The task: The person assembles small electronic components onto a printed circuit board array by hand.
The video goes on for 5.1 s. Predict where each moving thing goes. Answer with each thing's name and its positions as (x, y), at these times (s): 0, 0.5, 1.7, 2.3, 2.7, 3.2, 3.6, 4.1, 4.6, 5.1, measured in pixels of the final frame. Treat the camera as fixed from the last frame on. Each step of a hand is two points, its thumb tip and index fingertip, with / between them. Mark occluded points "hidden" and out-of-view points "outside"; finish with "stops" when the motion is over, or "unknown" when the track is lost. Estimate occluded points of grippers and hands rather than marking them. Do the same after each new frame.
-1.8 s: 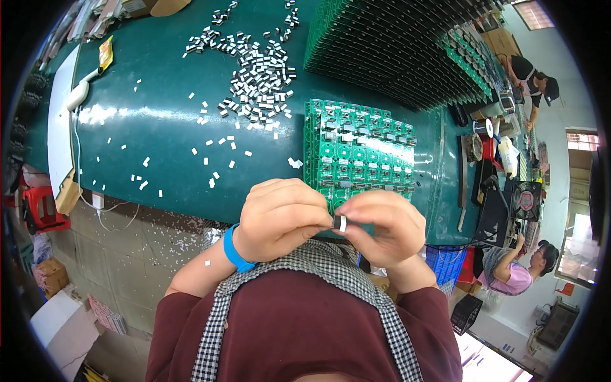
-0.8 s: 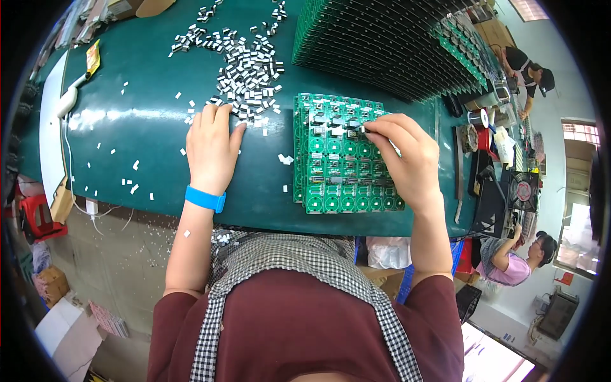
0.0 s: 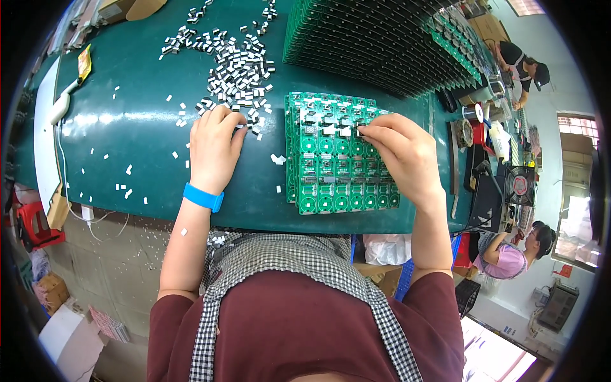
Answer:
small black foam pad with white backing: hidden (242, 126) (318, 227) (319, 229) (319, 233) (321, 235) (321, 226) (372, 133) stops
left hand: (241, 129)/(239, 123) (239, 135)/(239, 110) (306, 221)/(311, 213) (300, 228)/(307, 218) (299, 235)/(308, 223) (307, 229)/(314, 223) (304, 224)/(309, 221) (247, 130)/(246, 112) (252, 133)/(249, 127) (282, 176)/(286, 161)
right hand: (372, 140)/(367, 130) (369, 143)/(364, 126) (316, 224)/(321, 216) (319, 225)/(325, 217) (318, 234)/(322, 223) (321, 234)/(329, 233) (327, 227)/(332, 220) (385, 144)/(382, 133) (384, 143)/(379, 135) (339, 189)/(346, 162)

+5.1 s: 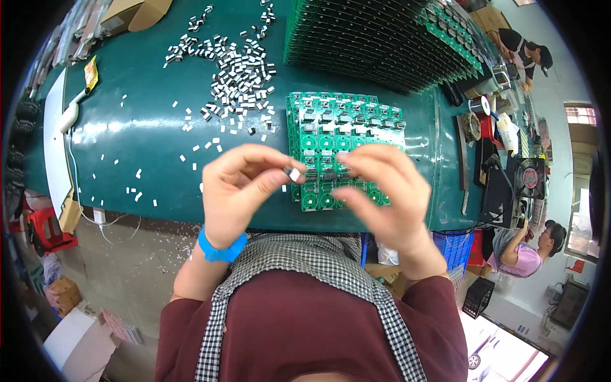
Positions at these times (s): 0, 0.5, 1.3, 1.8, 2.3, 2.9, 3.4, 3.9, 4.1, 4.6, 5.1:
small black foam pad with white backing: (293, 174) (326, 206) (328, 232) (331, 219) (390, 132) (386, 129) (386, 130) (386, 129) (388, 129) (389, 129) (329, 174)
small black foam pad with white backing: hidden hidden hidden hidden hidden (244, 127) (250, 129) (252, 131) (253, 132) (285, 158) (310, 172)
left hand: (282, 174)/(286, 159) (313, 212)/(313, 198) (323, 228)/(316, 219) (323, 224)/(323, 212) (253, 132)/(250, 126) (245, 132)/(247, 121) (247, 133)/(250, 125) (249, 134)/(252, 126) (249, 133)/(252, 125) (275, 157)/(283, 146) (316, 178)/(316, 158)
right hand: (340, 186)/(345, 157) (335, 209)/(328, 194) (322, 231)/(324, 216) (328, 223)/(335, 214) (400, 140)/(399, 130) (398, 139)/(393, 129) (398, 140)/(392, 130) (396, 139)/(394, 130) (398, 138)/(395, 130) (400, 138)/(396, 128) (344, 172)/(330, 159)

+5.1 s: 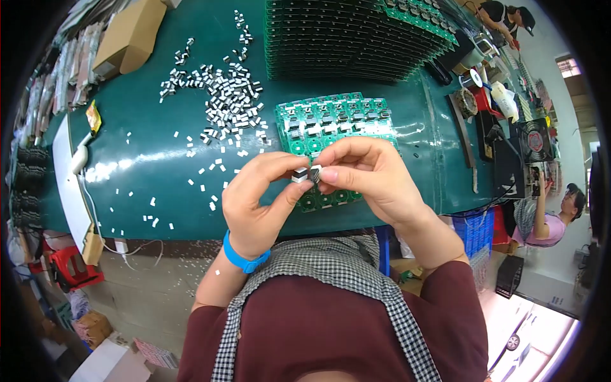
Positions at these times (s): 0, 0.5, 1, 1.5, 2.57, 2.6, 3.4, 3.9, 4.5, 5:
small black foam pad with white backing: (316, 173) (308, 184) (313, 183) (308, 182) (378, 110) (380, 112) (376, 121) (376, 121) (373, 123) (372, 125)
left hand: (307, 180)/(301, 160) (297, 188)/(304, 168) (298, 185)/(310, 169) (296, 185)/(304, 168) (301, 185)/(304, 171) (303, 186)/(307, 173) (305, 183)/(312, 172) (307, 182)/(312, 172) (307, 183)/(313, 172) (305, 187)/(307, 173)
right hand: (329, 169)/(315, 159) (318, 182)/(308, 172) (317, 188)/(305, 173) (318, 187)/(304, 168) (382, 118)/(376, 107) (385, 117)/(380, 107) (384, 125)/(380, 116) (384, 125)/(381, 116) (382, 129)/(377, 121) (368, 165)/(365, 143)

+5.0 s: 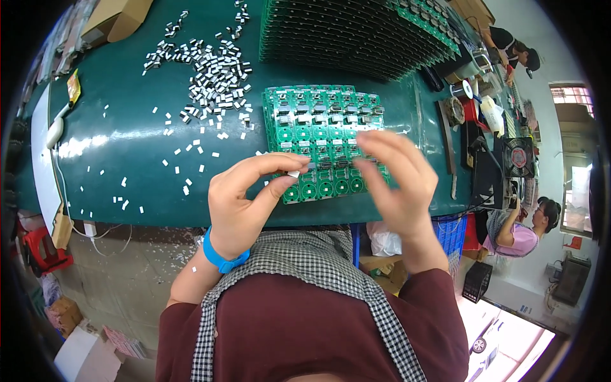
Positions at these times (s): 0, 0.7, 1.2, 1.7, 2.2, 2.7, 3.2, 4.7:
small black foam pad with white backing: (294, 173) (311, 199) (312, 213) (318, 205) (386, 119) (380, 118) (376, 121) (376, 121)
small black foam pad with white backing: hidden hidden hidden hidden hidden (195, 131) (188, 112) (270, 210)
left hand: (291, 178)/(295, 163) (301, 197)/(297, 189) (309, 210)/(298, 202) (310, 207)/(310, 193) (210, 125)/(207, 124) (198, 126)/(197, 126) (190, 123)/(188, 107) (264, 212)/(255, 204)
right hand: (358, 161)/(359, 138) (304, 208)/(315, 188) (305, 221)/(312, 201) (315, 206)/(325, 196) (389, 129)/(390, 118) (386, 124)/(386, 117) (386, 130)/(387, 118) (273, 212)/(274, 203)

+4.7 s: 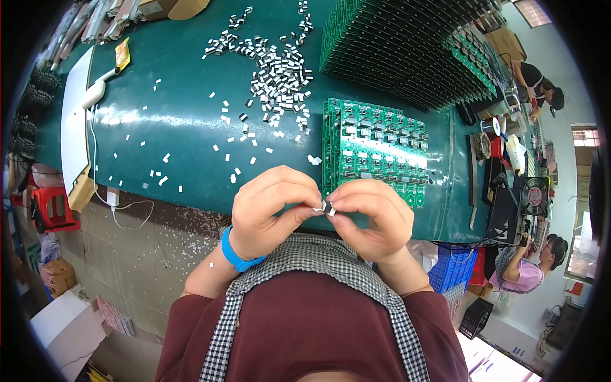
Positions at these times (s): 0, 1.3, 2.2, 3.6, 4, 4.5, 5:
small black foam pad with white backing: (327, 207) (340, 235) (347, 226) (348, 183) stops
small black foam pad with white backing: hidden hidden hidden hidden (248, 131) (245, 130) (324, 207)
left hand: (319, 209)/(317, 200) (325, 230)/(331, 223) (337, 227)/(343, 215) (249, 133)/(247, 125) (249, 135)/(247, 129) (244, 135)/(244, 124) (318, 213)/(324, 172)
right hand: (328, 211)/(337, 201) (329, 238)/(340, 223) (344, 229)/(353, 220) (357, 188)/(358, 179) (356, 188)/(355, 179) (357, 189)/(356, 179) (331, 219)/(330, 197)

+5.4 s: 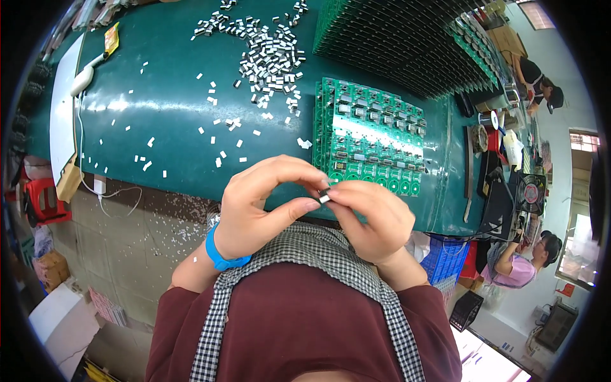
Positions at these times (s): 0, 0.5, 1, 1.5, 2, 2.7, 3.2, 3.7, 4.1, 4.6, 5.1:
small black foam pad with white backing: (324, 197) (337, 215) (336, 223) (337, 216) (347, 207) (358, 167) stops
small black foam pad with white backing: hidden hidden hidden hidden hidden (234, 122) (278, 155) (327, 194) (331, 207) (334, 211) (335, 227)
left hand: (316, 202)/(321, 175) (325, 217)/(322, 206) (329, 225)/(325, 212) (329, 217)/(334, 203) (322, 202)/(319, 198) (236, 121)/(236, 115) (271, 159)/(276, 148) (324, 204)/(333, 186) (324, 207)/(333, 179) (329, 218)/(326, 206) (332, 233)/(324, 215)
right hand: (333, 200)/(334, 191) (329, 219)/(336, 201) (326, 224)/(336, 210) (334, 218)/(341, 208) (349, 205)/(357, 195) (366, 174)/(364, 164) (366, 174)/(364, 166) (368, 182)/(368, 169) (331, 213)/(337, 187) (341, 216)/(337, 197) (325, 230)/(335, 214)

